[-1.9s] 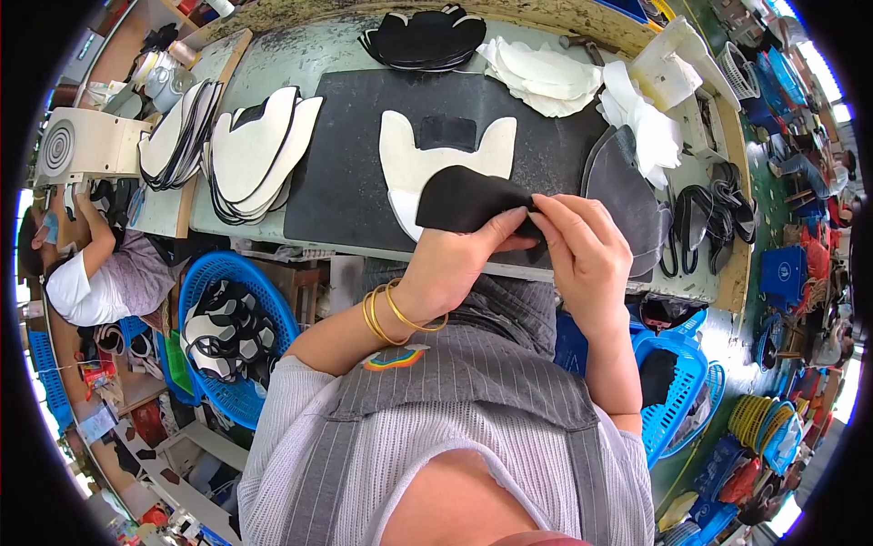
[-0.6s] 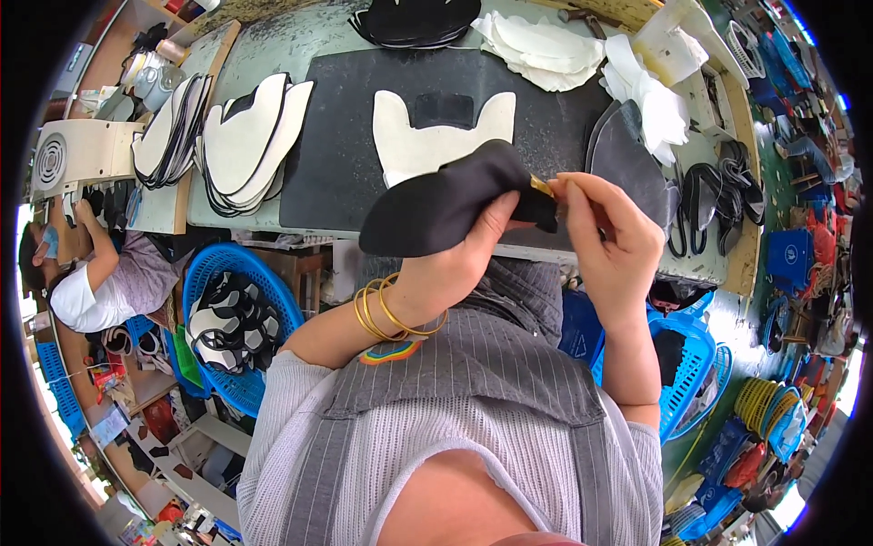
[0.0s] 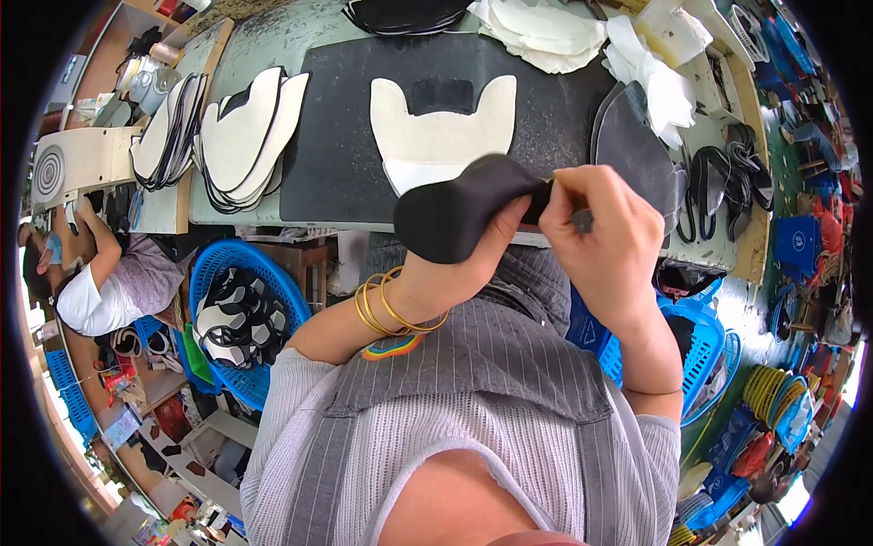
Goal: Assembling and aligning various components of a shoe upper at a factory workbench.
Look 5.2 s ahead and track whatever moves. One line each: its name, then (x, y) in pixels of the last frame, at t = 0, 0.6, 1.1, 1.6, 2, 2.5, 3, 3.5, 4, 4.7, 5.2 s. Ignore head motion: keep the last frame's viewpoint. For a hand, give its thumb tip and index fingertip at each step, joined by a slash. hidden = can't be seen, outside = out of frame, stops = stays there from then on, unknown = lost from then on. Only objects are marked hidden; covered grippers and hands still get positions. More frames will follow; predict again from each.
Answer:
black fabric lining piece: (471, 205) (468, 183) (477, 204) (481, 185) (501, 164) (503, 172) (474, 185) (491, 171) (519, 194) (531, 141) (515, 170)
amber backing film: hidden hidden hidden hidden (554, 166) (557, 214) (538, 195) hidden hidden (586, 153) (576, 189)
left hand: (524, 199)/(531, 191) (526, 197)/(527, 175) (528, 212)/(532, 199) (521, 211)/(528, 187) (520, 204)/(523, 154) (541, 202)/(543, 186) (509, 184)/(513, 177) (543, 192)/(546, 171) (545, 215)/(543, 213) (578, 175)/(585, 160) (560, 183)/(561, 164)
right hand: (556, 191)/(565, 188) (548, 200)/(550, 176) (555, 205)/(566, 198) (558, 194)/(565, 183) (564, 174)/(575, 167) (572, 195)/(579, 187) (569, 227)/(579, 175) (560, 172)/(566, 167) (583, 196)/(587, 199) (594, 160)/(596, 156) (593, 162)/(594, 165)

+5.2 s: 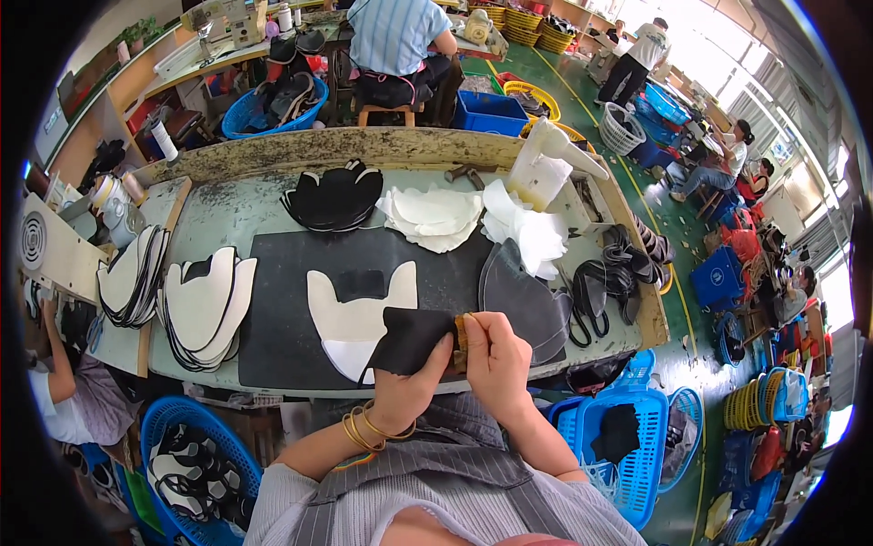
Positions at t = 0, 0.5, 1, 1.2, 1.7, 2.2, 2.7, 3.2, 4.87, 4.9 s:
black fabric lining piece: (416, 339) (416, 349) (416, 337) (418, 341) (435, 333) (452, 352) (431, 318) (431, 341) (368, 329) (369, 333)
amber backing film: (460, 341) (471, 350) (479, 337) (486, 340) (505, 339) (532, 352) (505, 409) hidden hidden hidden
left hand: (447, 340)/(446, 327) (442, 350)/(443, 342) (440, 342)/(444, 329) (434, 342)/(439, 333) (432, 337)/(434, 327) (438, 352)/(441, 338) (425, 310)/(424, 301) (426, 329)/(425, 323) (331, 315)/(325, 302) (331, 313)/(321, 300)
right hand: (467, 320)/(469, 322) (486, 325)/(489, 328) (495, 313)/(495, 316) (507, 321)/(503, 327) (531, 316)/(526, 322) (556, 335)/(550, 341) (511, 403)/(513, 407) (485, 345)/(473, 334) (401, 315)/(403, 303) (399, 313)/(402, 301)

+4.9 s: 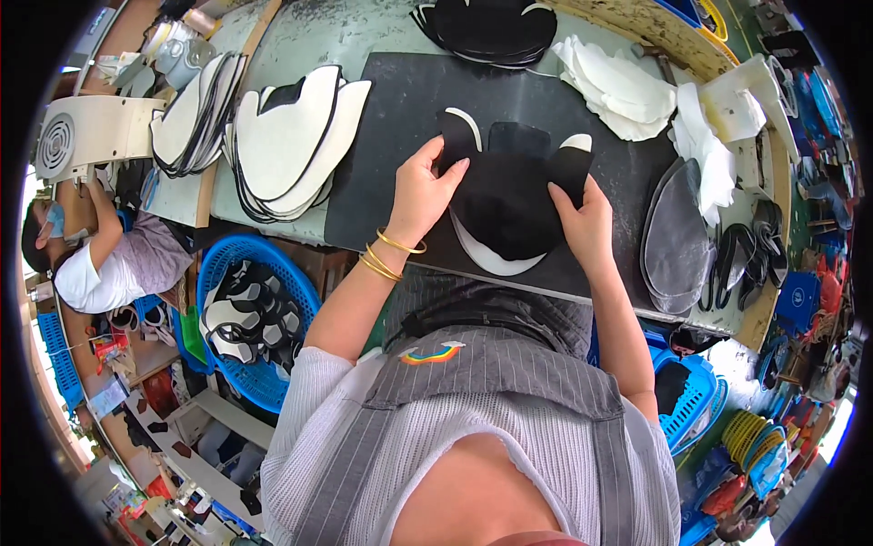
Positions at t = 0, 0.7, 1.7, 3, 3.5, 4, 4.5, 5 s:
black fabric lining piece: (510, 198) (510, 205) (514, 183) (507, 219) (512, 201) stops
left hand: (467, 162)/(456, 141) (471, 164)/(448, 124) (526, 248)/(538, 220) (451, 152)/(461, 121) (463, 167)/(466, 124) (461, 258)/(481, 245) (453, 239)/(470, 229) (460, 184)/(462, 135)
right hand: (555, 186)/(560, 171) (555, 192)/(562, 183) (563, 231)/(561, 185) (491, 214)/(467, 172) (490, 291)/(467, 208) unknown

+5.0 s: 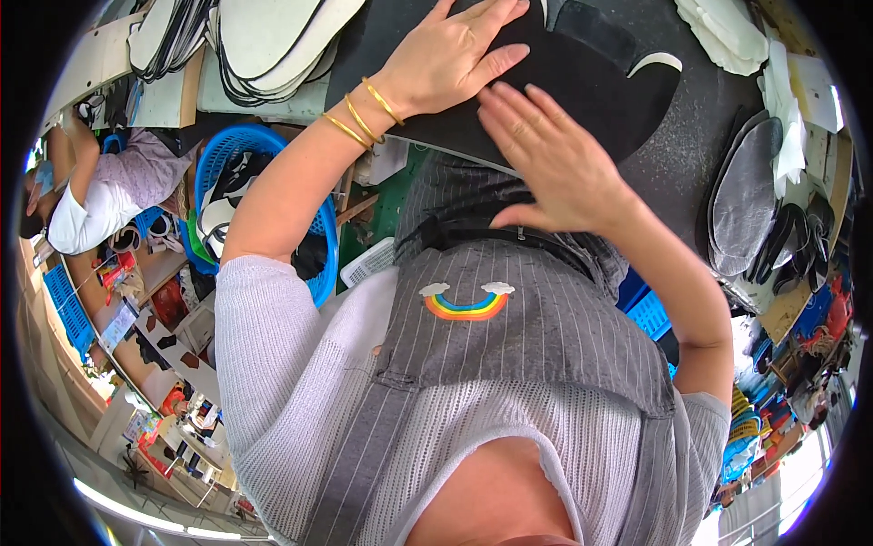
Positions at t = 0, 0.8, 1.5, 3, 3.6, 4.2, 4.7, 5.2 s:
cream U-shaped shoe upper: (273, 27) outside (589, 94) (599, 135) stops
white translucent toe reinforcement piece: hidden hidden (717, 19) (741, 47) outside (705, 35) (690, 54) (698, 95)
left hand: (514, 61)/outside (316, 44)/(292, 38) (570, 187)/(596, 166) (723, 41)/(714, 37) outside (689, 59)/(699, 51) (678, 74)/(684, 62) (701, 72)/(705, 63)
right hand: (495, 219)/(492, 109) (554, 109)/(561, 45) (738, 30)/(733, 11) (743, 54)/(744, 48) (733, 17)/(758, 1) (707, 86)/(725, 51) (700, 91)/(718, 71) (716, 85)/(736, 74)

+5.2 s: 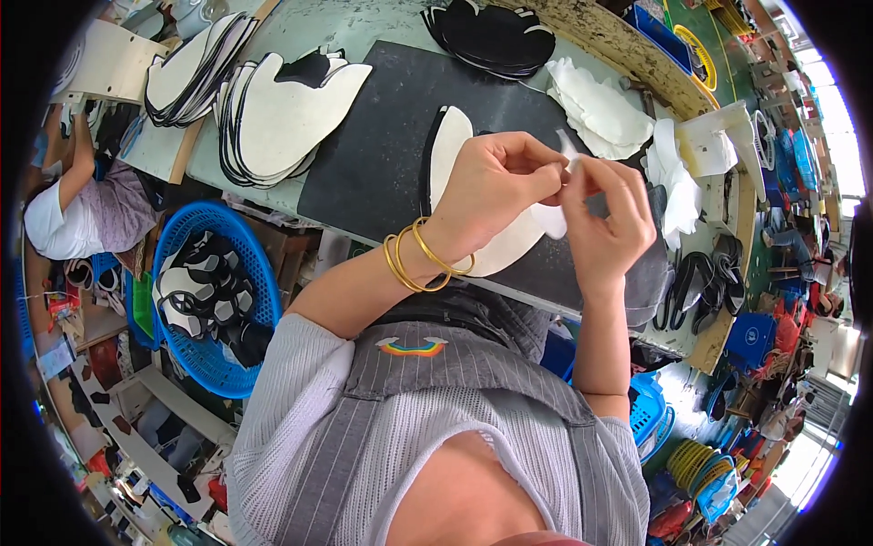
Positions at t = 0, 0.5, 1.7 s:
white translucent toe reinforcement piece: (559, 184) (558, 188) (511, 225)
left hand: (559, 168)/(566, 161) (559, 171)/(565, 167) (503, 202)/(497, 174)
right hand: (575, 173)/(584, 161) (569, 175)/(578, 162) (548, 201)/(537, 192)

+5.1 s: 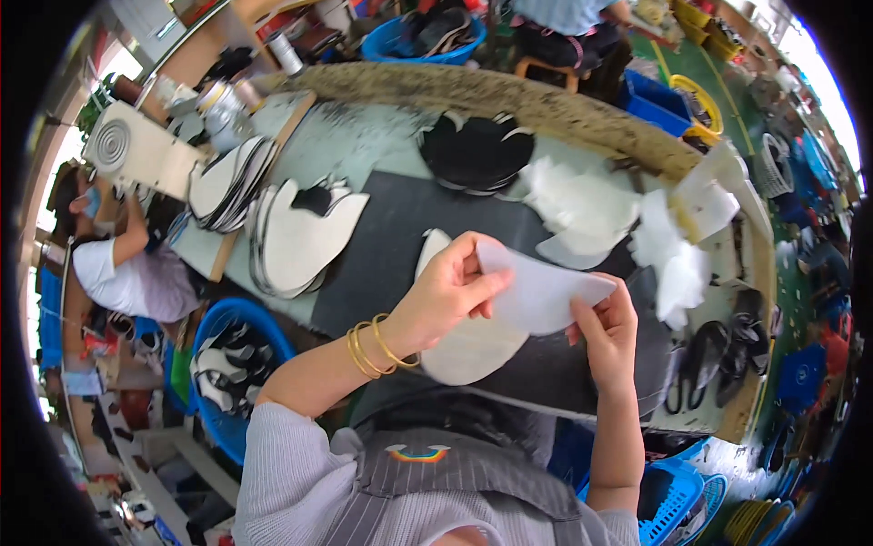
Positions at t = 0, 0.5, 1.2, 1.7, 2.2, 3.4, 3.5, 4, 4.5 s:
white translucent toe reinforcement piece: (543, 291) (466, 356) (441, 352) (434, 343) stops
black fabric lining piece: (649, 334) (649, 334) (627, 341) (563, 307) (496, 299) (430, 276) (494, 266) (477, 367) (487, 379)
left hand: (508, 277)/(505, 265) (426, 335)/(426, 322) (493, 396)/(489, 370) (536, 345)/(545, 343) (482, 336)/(498, 331) (448, 333)/(456, 322) (446, 331)/(456, 322) (478, 313)/(473, 315) (436, 396)/(434, 398)
right hand: (576, 305)/(580, 280) (490, 366)/(499, 341) (609, 372)/(614, 368) (550, 350)/(556, 337) (502, 352)/(494, 329) (456, 332)/(462, 322) (439, 338)/(450, 338) (596, 447)/(597, 448) (540, 359)/(503, 343)

